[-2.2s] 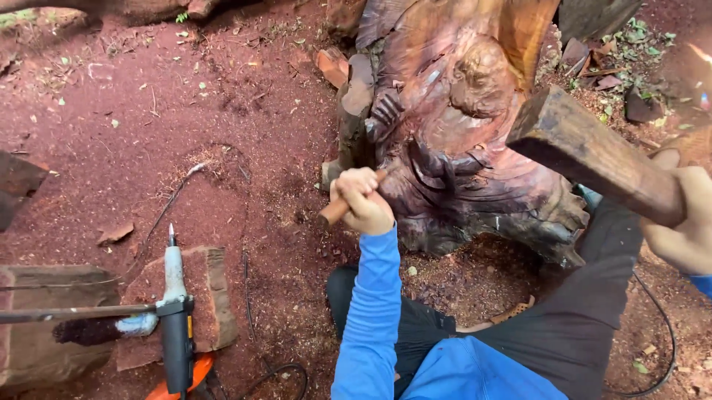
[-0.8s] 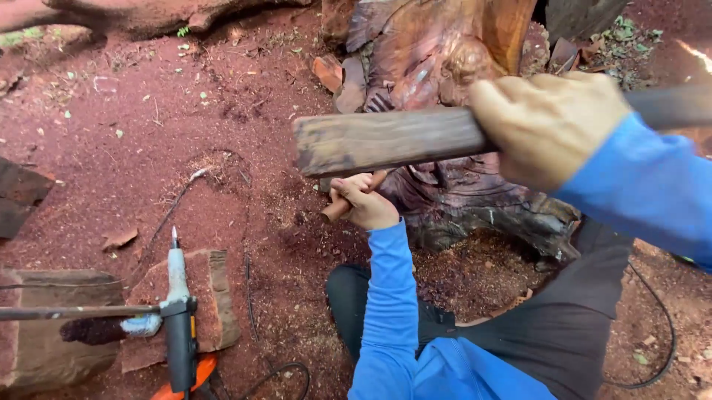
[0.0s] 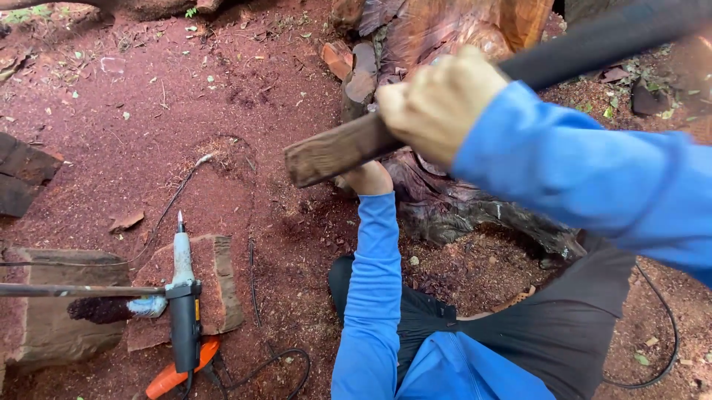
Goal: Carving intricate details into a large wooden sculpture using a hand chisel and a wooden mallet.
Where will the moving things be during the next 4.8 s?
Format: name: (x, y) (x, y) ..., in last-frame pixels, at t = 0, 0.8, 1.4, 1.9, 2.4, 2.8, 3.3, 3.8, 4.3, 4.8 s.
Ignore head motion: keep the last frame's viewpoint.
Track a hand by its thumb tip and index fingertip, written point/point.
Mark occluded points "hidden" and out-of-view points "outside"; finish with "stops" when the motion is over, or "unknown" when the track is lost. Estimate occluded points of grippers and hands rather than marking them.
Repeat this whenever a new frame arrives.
wooden mallet: (473, 94) (555, 180) (509, 287) (472, 279) (480, 278) (479, 301) (460, 319) (447, 289) (428, 320) (440, 314)
wood-handled chisel: hidden (390, 231) (413, 210) (409, 204) (414, 205) (416, 206) (402, 196) (394, 196) stops
left hand: (360, 152)/(356, 151) (403, 217)/(406, 205) (423, 206)/(428, 202) (436, 212)/(429, 200) (444, 215)/(432, 202) (445, 217)/(432, 205) (423, 201)/(418, 199) (413, 195)/(413, 191) (407, 191)/(409, 185) (412, 196)/(412, 183)
right hand: (406, 104)/(413, 102) (554, 217)/(581, 183) (522, 308)/(532, 275) (487, 289)/(483, 271) (494, 287)/(493, 273) (498, 290)/(495, 280) (482, 297)/(480, 289) (468, 294)/(470, 285) (456, 301)/(448, 281) (458, 297)/(460, 282)

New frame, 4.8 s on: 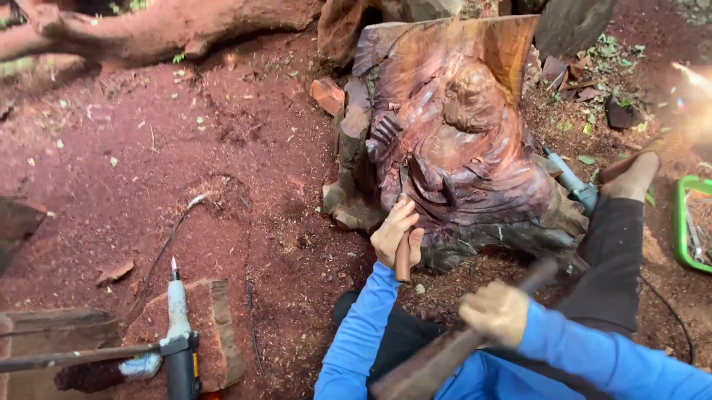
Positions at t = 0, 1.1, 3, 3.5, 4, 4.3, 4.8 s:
wooden mallet: (456, 347) (583, 297) (499, 265) (496, 265) (497, 261) (527, 276) (521, 282)
wood-handled chisel: (403, 227) (373, 219) (434, 209) (435, 207) (432, 204) (449, 221) (434, 208)
left hand: (420, 227)/(418, 213) (358, 217)/(374, 217) (464, 199)/(447, 216) (471, 202)/(450, 220) (457, 193)/(443, 212) (478, 214)/(460, 231) (453, 190)/(441, 211)
right hand: (471, 326)/(473, 310) (580, 320)/(601, 303) (502, 287)/(510, 285) (500, 279)/(497, 256) (474, 252)/(477, 236) (501, 305)/(513, 291) (505, 295)/(518, 284)

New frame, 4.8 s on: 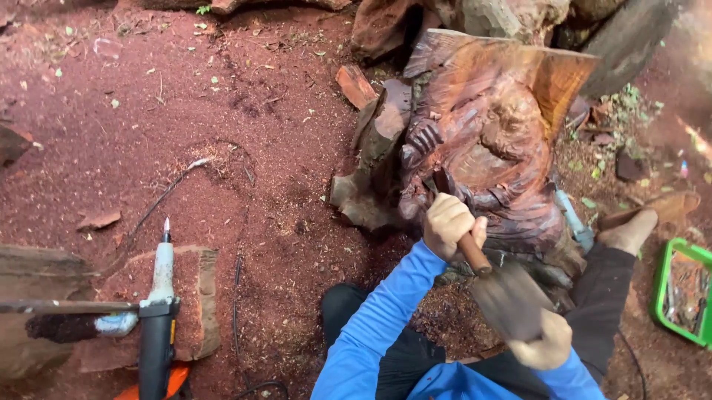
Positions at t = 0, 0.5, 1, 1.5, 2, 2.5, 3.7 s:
wooden mallet: (517, 311) (523, 275) (513, 286) (547, 304) (537, 301) (579, 344) (515, 358)
wood-handled chisel: (458, 228) (453, 217) (454, 224) (481, 232) (465, 227) (470, 228) (451, 229)
left hand: (483, 215)/(464, 232) (478, 209)/(462, 228) (473, 212)/(460, 228) (518, 246)/(487, 232) (488, 209)/(471, 228) (490, 208)/(473, 229) (478, 223)/(458, 236)
right hand: (500, 321)/(514, 313) (508, 302)/(525, 301) (506, 310)/(516, 283) (514, 321)/(536, 328) (520, 311)/(531, 312) (512, 310)/(527, 314) (502, 355)/(511, 322)

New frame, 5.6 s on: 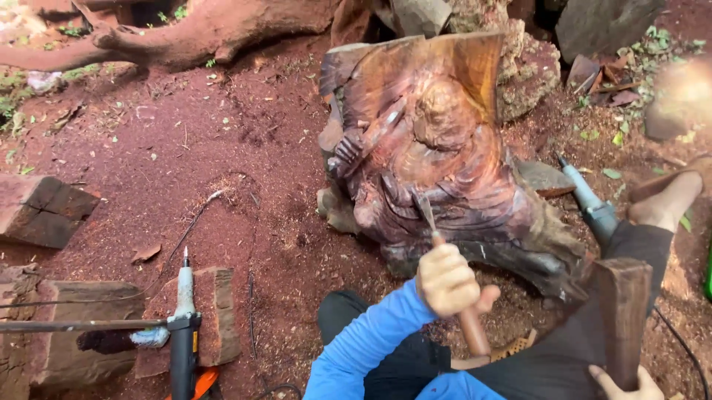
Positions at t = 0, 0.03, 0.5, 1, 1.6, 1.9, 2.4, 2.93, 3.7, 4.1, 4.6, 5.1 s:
wooden mallet: (623, 328) (624, 329) (613, 302) (522, 279) (568, 310) (554, 324) (494, 273) (488, 311) (533, 301) (509, 321) (490, 282) (523, 303)
wood-handled chisel: (452, 278) (452, 267) (428, 207) (408, 199) (419, 205) (413, 202) (400, 199) (403, 203) (424, 199) (404, 201) (406, 199) (418, 192)
left hand: (493, 282)/(460, 293) (495, 272)/(464, 283) (453, 187)/(433, 208) (432, 184)/(418, 206) (445, 192)/(426, 214) (436, 186)/(422, 207) (425, 192)/(416, 211) (431, 195)/(425, 209) (452, 186)/(435, 201) (427, 186)/(414, 204) (429, 182)/(420, 201) (439, 178)/(425, 198)
right hand: (591, 367)/(612, 369) (592, 369)/(613, 370) (566, 330)/(584, 318) (528, 293)/(532, 264) (525, 302)/(533, 289) (513, 288)/(527, 284) (507, 285)/(510, 270) (487, 274)/(499, 276) (519, 304)/(538, 286) (505, 298)/(516, 285) (501, 293)/(506, 277) (509, 310)/(527, 289)

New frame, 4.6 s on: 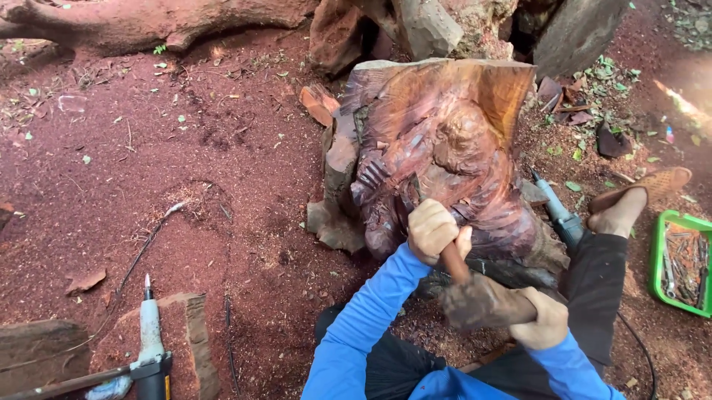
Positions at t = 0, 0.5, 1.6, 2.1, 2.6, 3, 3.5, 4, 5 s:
wooden mallet: (497, 306) (529, 325) (531, 316) (509, 301) (506, 297) (512, 291) (549, 308) (522, 283) (585, 315)
wood-handled chisel: (442, 236) (458, 231) (473, 235) (469, 235) (461, 228) (463, 224) (480, 235) (478, 225) (488, 261)
left hand: (471, 220)/(454, 237) (484, 218)/(464, 237) (511, 227)/(488, 241) (501, 226)/(475, 243) (489, 214)/(468, 233) (495, 225)/(470, 233) (513, 225)/(486, 239) (514, 220)/(488, 234) (515, 246)/(486, 260)
right hand: (509, 316)/(513, 300) (516, 331)/(532, 311) (519, 325)/(537, 301) (512, 306)/(522, 300) (514, 303)/(522, 299) (514, 311)/(524, 290) (519, 319)/(537, 310) (502, 294)/(517, 293) (556, 328)/(575, 325)

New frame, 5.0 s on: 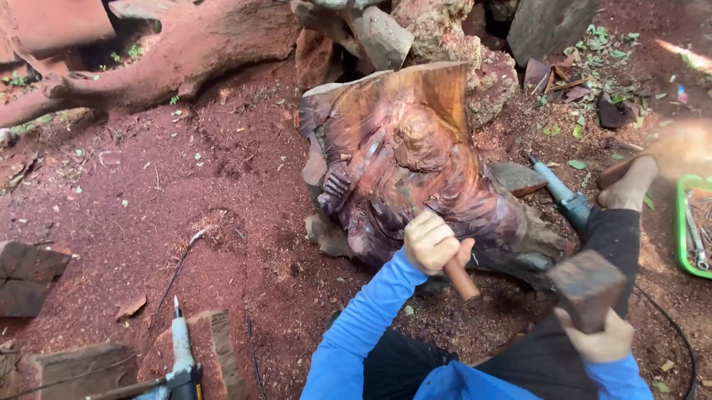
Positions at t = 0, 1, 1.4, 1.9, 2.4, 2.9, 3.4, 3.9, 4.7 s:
wooden mallet: (587, 298) (488, 280) (478, 264) (548, 256) (527, 215) (442, 138) (464, 150) (459, 154) (461, 142)
wood-handled chisel: (443, 251) (438, 220) (427, 218) (337, 135) (357, 139) (356, 180) hidden hidden hidden
left hand: (465, 233)/(443, 250) (462, 224)/(450, 229) (433, 207)/(427, 220) (342, 130)/(326, 120) (373, 144)/(355, 131) (372, 169)/(356, 161) (366, 170)/(349, 160) (359, 173)/(327, 151) (362, 175)/(344, 167)
right hand: (558, 314)/(579, 309) (510, 301)/(507, 309) (455, 244)/(458, 224) (519, 290)/(530, 272) (522, 262)/(528, 232) (442, 124)/(440, 110) (456, 143)/(452, 131) (471, 163)/(473, 139) (410, 131)/(420, 139)

